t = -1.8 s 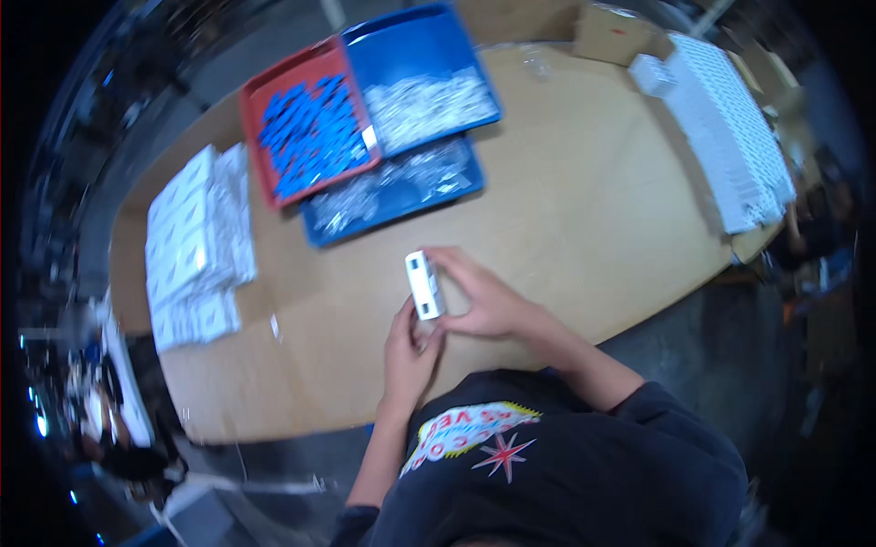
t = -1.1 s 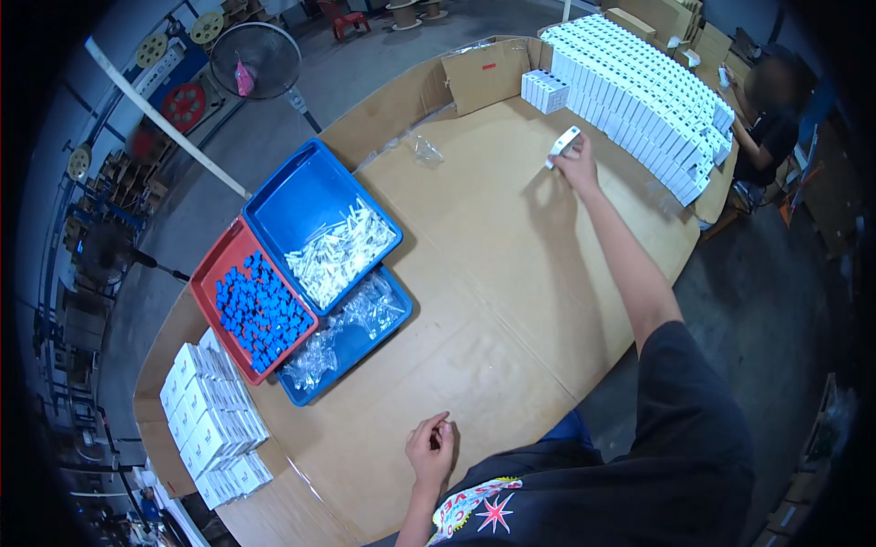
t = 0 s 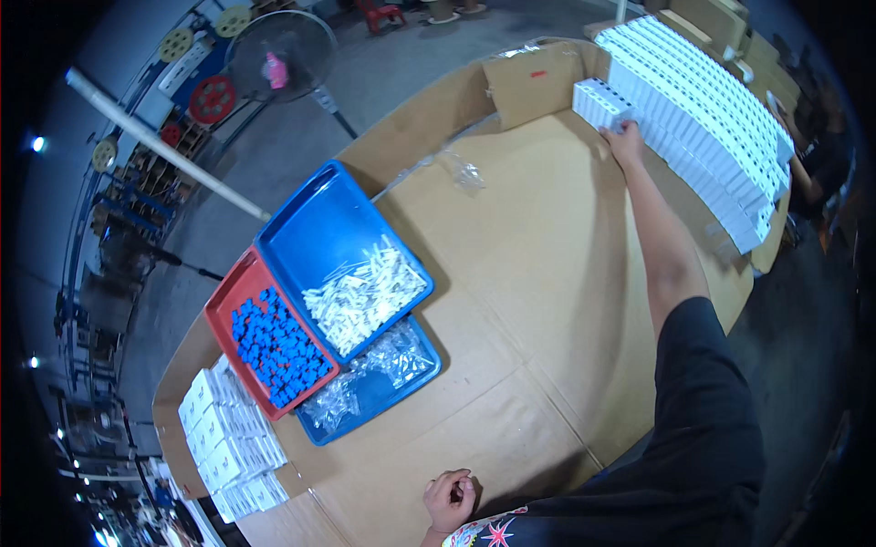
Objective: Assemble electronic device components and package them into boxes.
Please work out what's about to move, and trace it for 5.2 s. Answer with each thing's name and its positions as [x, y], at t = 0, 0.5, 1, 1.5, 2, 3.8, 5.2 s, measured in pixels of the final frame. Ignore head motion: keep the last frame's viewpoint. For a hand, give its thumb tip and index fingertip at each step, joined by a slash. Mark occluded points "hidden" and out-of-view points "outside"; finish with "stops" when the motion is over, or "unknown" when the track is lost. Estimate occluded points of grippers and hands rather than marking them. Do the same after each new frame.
white plastic device box: hidden hidden hidden hidden hidden [186, 362] [459, 534]
left hand: [469, 480]/[468, 474] [480, 473]/[476, 469] [457, 463]/[458, 452] [360, 526]/[347, 522] [366, 533]/[353, 532] [359, 541]/[359, 537] [425, 534]/[460, 515]
right hand: [602, 128]/[624, 122] [593, 300]/[593, 292] [478, 481]/[479, 478] [441, 494]/[436, 487] [191, 391]/[191, 383] [194, 365]/[188, 355] [459, 532]/[443, 512]

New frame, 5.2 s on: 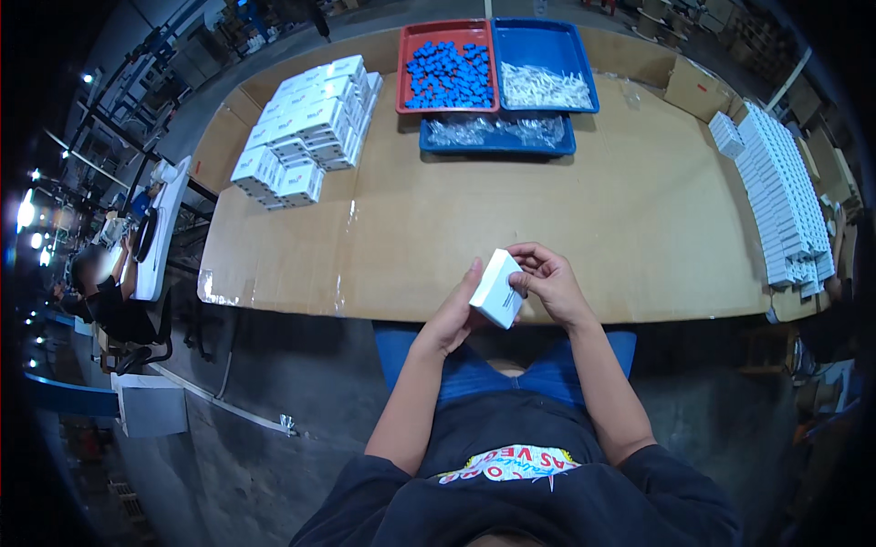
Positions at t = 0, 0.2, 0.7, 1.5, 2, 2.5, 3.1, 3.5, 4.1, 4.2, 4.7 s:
white plastic device box: [498, 289] [505, 289] [519, 288] [506, 288] [499, 281] [488, 281] [477, 279] [481, 280] [482, 278] [480, 275] [485, 282]
left hand: [474, 260]/[506, 276] [493, 270]/[515, 277] [506, 275]/[522, 287] [499, 278]/[517, 279] [491, 273]/[509, 274] [488, 274]/[480, 249] [476, 269]/[468, 244] [478, 276]/[474, 252] [479, 274]/[473, 248] [481, 272]/[468, 242] [500, 293]/[477, 250]
right hand: [508, 277]/[505, 251] [521, 278]/[515, 250] [519, 312]/[523, 261] [513, 315]/[510, 266] [509, 301]/[504, 259] [512, 280]/[500, 256] [484, 301]/[484, 270] [489, 300]/[488, 268] [492, 295]/[488, 267] [498, 288]/[494, 262] [493, 287]/[487, 276]

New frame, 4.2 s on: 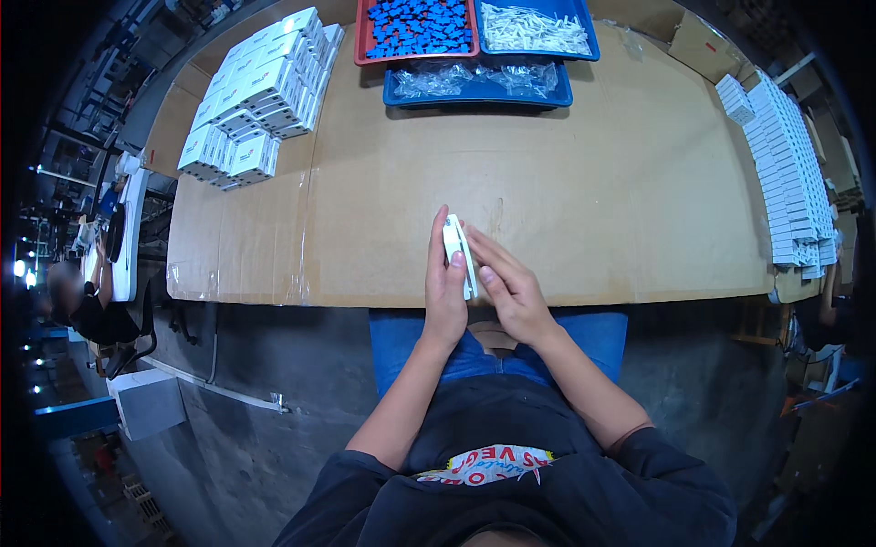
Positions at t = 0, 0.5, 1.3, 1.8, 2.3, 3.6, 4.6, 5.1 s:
white plastic device box: [460, 254] [467, 261] [459, 271] [460, 281] [465, 281] [497, 272] [465, 254] [465, 257]
left hand: [461, 253]/[445, 213] [485, 281]/[456, 222] [464, 298]/[451, 236] [449, 296]/[455, 246] [451, 294]/[458, 244] [480, 263]/[508, 265] [471, 255]/[458, 230] [469, 258]/[452, 232]
right hand: [482, 269]/[477, 237] [477, 267]/[470, 251] [461, 283]/[462, 249] [470, 285]/[460, 256] [476, 280]/[463, 254] [496, 309]/[505, 238] [487, 288]/[482, 251] [485, 289]/[481, 254]

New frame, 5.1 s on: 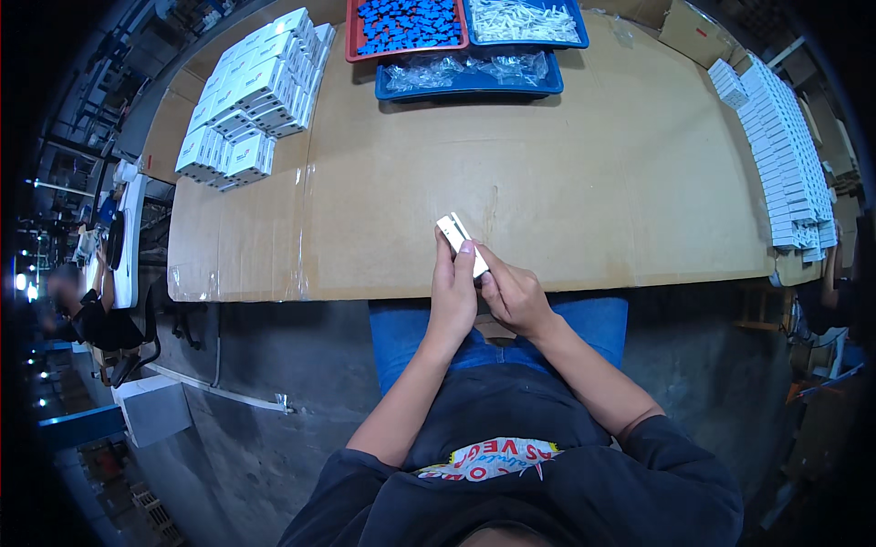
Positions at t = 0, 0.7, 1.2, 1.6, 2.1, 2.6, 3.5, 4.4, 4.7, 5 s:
white plastic device box: [463, 245] [462, 250] [466, 252] [484, 247] [465, 241] [470, 251] [466, 258] [467, 269] [466, 249] [473, 260]
left hand: [467, 245]/[449, 221] [465, 250]/[460, 227] [470, 252]/[448, 210] [493, 279]/[461, 207] [457, 244]/[451, 208] [470, 258]/[457, 214] [469, 280]/[447, 219] [450, 288]/[455, 233] [481, 279]/[440, 215] [435, 244]/[460, 226]
right hand: [483, 276]/[478, 241] [483, 281]/[479, 246] [511, 241]/[499, 224] [494, 255]/[491, 225] [474, 274]/[476, 231] [483, 277]/[484, 235] [472, 266]/[475, 232] [475, 275]/[469, 246] [487, 257]/[473, 239] [483, 303]/[481, 232]

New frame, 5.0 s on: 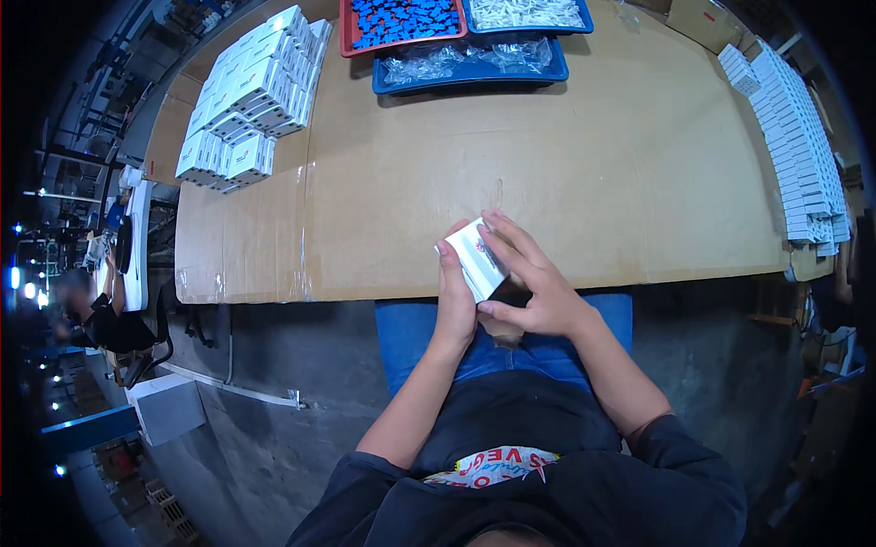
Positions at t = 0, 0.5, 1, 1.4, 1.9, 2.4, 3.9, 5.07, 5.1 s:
white plastic device box: [476, 258] [497, 267] [495, 247] [468, 242] [472, 241] [470, 245] [463, 244] [467, 262] [467, 263]
left hand: [436, 243]/[464, 222] [464, 245]/[502, 237] [500, 255]/[480, 221] [465, 241]/[470, 224] [471, 240]/[482, 227] [468, 245]/[477, 235] [446, 253]/[452, 209] [484, 281]/[447, 219] [484, 282]/[450, 221]
right hand: [487, 304]/[483, 229] [488, 307]/[491, 234] [536, 233]/[494, 212] [491, 279]/[484, 234] [495, 270]/[491, 234] [493, 275]/[488, 240] [473, 281]/[475, 240] [471, 264]/[466, 241] [471, 265]/[467, 241]

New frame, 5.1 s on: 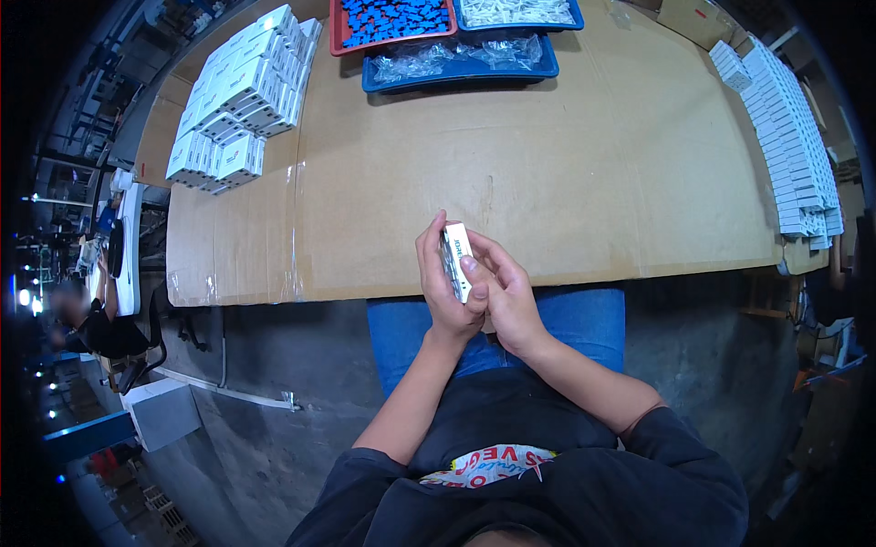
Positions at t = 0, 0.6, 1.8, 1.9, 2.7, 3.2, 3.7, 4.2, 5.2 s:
white plastic device box: [458, 260] [462, 267] [488, 274] [495, 250] [457, 246] [452, 252] [456, 248] [482, 247] [455, 248]
left hand: [476, 278]/[440, 217] [448, 283]/[449, 226] [455, 245]/[501, 241] [469, 245]/[494, 226] [445, 239]/[457, 224] [443, 243]/[460, 237] [461, 254]/[430, 209] [451, 243]/[468, 225] [448, 243]/[444, 213]
right hand: [463, 261]/[458, 238] [471, 268]/[460, 240] [483, 323]/[485, 240] [516, 289]/[497, 218] [477, 278]/[474, 233] [478, 275]/[469, 242] [480, 261]/[467, 229] [475, 287]/[485, 216] [466, 277]/[465, 239]

